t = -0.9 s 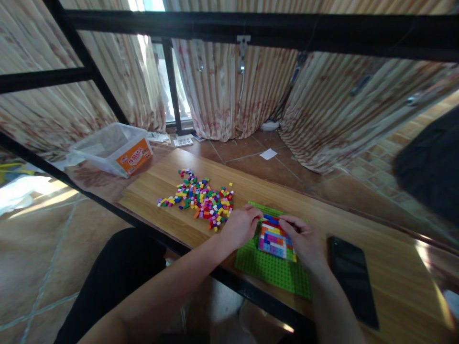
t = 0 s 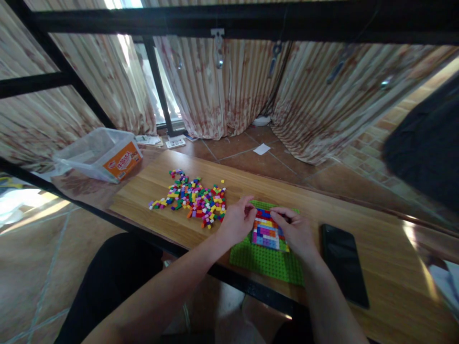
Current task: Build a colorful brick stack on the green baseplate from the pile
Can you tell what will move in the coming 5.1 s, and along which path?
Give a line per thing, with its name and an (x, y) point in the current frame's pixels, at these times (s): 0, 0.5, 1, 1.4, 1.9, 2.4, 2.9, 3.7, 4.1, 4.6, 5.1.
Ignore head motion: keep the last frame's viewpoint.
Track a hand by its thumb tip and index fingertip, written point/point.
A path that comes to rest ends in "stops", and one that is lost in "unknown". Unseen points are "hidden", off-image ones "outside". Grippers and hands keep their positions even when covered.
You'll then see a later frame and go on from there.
left hand: (254, 211)/(256, 199) (258, 212)/(260, 208) (251, 207)/(256, 208) (227, 195)/(233, 197) (209, 173)/(213, 173) (195, 170)/(199, 170) (214, 182)/(218, 183) (237, 204)/(238, 207) (235, 204)/(236, 206) (208, 204)/(215, 206) (199, 200)/(213, 202)
right hand: (271, 213)/(269, 212) (270, 212)/(268, 211) (272, 208)/(267, 209) (279, 201)/(268, 205) (291, 208)/(289, 206) (223, 218)/(223, 214) (220, 218)/(217, 212) (235, 207)/(237, 203) (237, 209)/(239, 204) (220, 219)/(215, 216) (221, 217)/(217, 214)

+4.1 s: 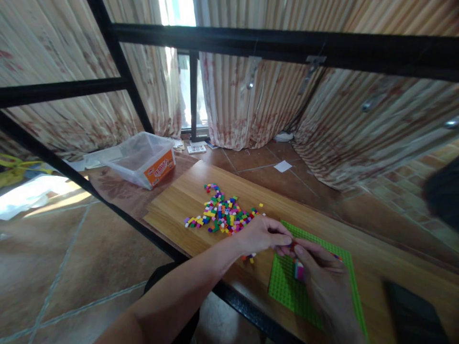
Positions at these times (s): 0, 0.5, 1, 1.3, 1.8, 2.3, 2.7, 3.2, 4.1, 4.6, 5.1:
left hand: (296, 243)/(293, 244) (252, 231)/(259, 234) (240, 223)/(254, 228) (234, 209)/(243, 209) (208, 191)/(207, 180) (209, 196)/(217, 193) (209, 205)/(222, 207) (215, 218)/(225, 219) (216, 197)/(219, 199) (218, 200)/(221, 201) (233, 202)/(232, 202)
right hand: (294, 248)/(294, 240) (268, 253)/(261, 248) (268, 250)/(261, 244) (263, 252)/(258, 246) (262, 253)/(258, 248) (262, 254)/(258, 249) (262, 254)/(258, 250) (266, 251)/(261, 244) (266, 250)/(261, 246) (265, 251)/(260, 247) (272, 248)/(266, 243)

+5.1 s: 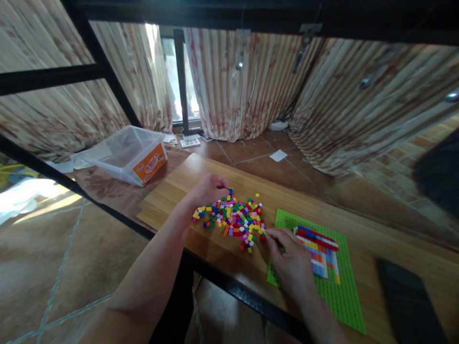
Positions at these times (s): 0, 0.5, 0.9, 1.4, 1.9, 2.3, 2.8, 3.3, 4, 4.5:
small blue brick: (231, 192) (272, 224) (290, 236) (312, 241) (317, 240) (318, 239) (300, 240) (320, 238) (301, 233) (302, 232)
left hand: (228, 194)/(227, 194) (272, 225)/(275, 226) (292, 236)/(292, 235) (302, 241)/(298, 232) (299, 248)/(300, 244) (300, 249)/(300, 245) (301, 241)/(297, 248) (294, 238)/(301, 234) (296, 248)/(303, 249) (297, 249)/(302, 249)
right hand: (269, 237)/(263, 233) (275, 236)/(272, 230) (288, 240)/(287, 234) (315, 247)/(310, 240) (319, 245)/(316, 238) (318, 245)/(316, 238) (300, 247)/(298, 236) (323, 241)/(320, 236) (304, 239)/(301, 232) (306, 239)/(303, 232)

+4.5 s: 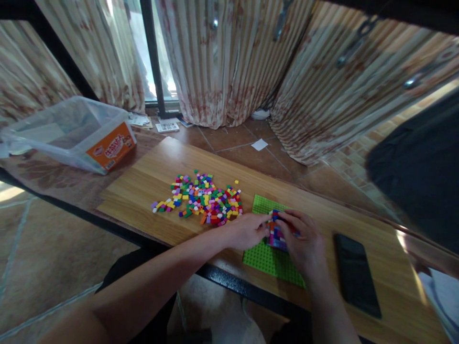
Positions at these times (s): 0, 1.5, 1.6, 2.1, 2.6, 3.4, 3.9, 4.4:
left hand: (270, 232)/(275, 231) (254, 205)/(264, 199) (248, 197)/(257, 189) (244, 193)/(252, 186) (245, 198)/(254, 193) (263, 228)/(274, 222) (264, 231)/(274, 227) (264, 233)/(272, 228)
right hand: (279, 222)/(277, 215) (289, 219)/(286, 217) (279, 221)/(277, 218) (240, 226)/(237, 221) (236, 224)/(233, 224) (279, 219)/(279, 221) (283, 219)/(282, 216) (281, 217)/(281, 214)

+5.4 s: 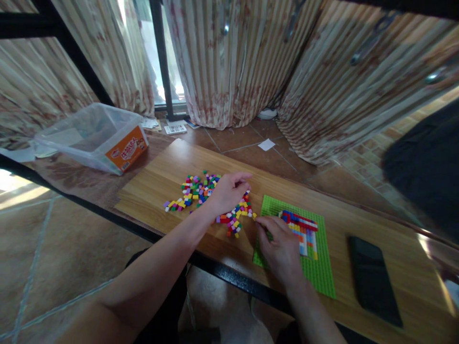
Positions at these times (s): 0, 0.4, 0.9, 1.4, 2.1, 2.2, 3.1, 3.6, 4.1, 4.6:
small yellow brick: hidden hidden hidden (267, 212) (293, 220) (292, 219) (292, 221) (291, 221) (292, 221) hidden
left hand: (248, 185)/(255, 180) (246, 186)/(254, 181) (246, 188)/(254, 182) (249, 192)/(256, 188) (253, 198)/(260, 195) (253, 199)/(260, 195) (251, 201)/(258, 198) (250, 201)/(256, 198) (236, 205)/(245, 211) (238, 212)/(237, 213)
right hand: (259, 225)/(253, 220) (247, 218)/(244, 212) (244, 218)/(241, 217) (269, 215)/(266, 212) (297, 221)/(294, 223) (294, 221)/(291, 222) (296, 223)/(291, 221) (296, 223)/(290, 223) (299, 220)/(293, 218) (293, 221)/(288, 218)

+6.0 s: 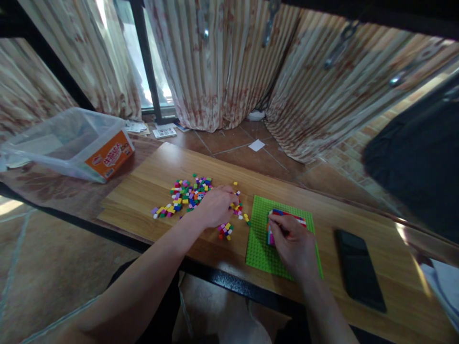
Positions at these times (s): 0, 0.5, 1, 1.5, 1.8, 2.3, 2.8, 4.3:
small yellow brick: hidden (251, 207) (265, 219) (266, 217) (289, 219) (283, 221) stops
left hand: (231, 209)/(236, 208) (249, 210)/(249, 210) (268, 217)/(268, 217) (268, 219)/(269, 216) (264, 222)/(271, 215) (270, 239)/(278, 221) (269, 239)/(275, 222) (219, 205)/(229, 205)
right hand: (273, 222)/(267, 219) (271, 221)/(265, 216) (267, 223)/(263, 215) (270, 223)/(267, 216) (293, 221)/(291, 218) (286, 222)/(284, 218) (289, 222)/(287, 217) (291, 212)/(288, 212)

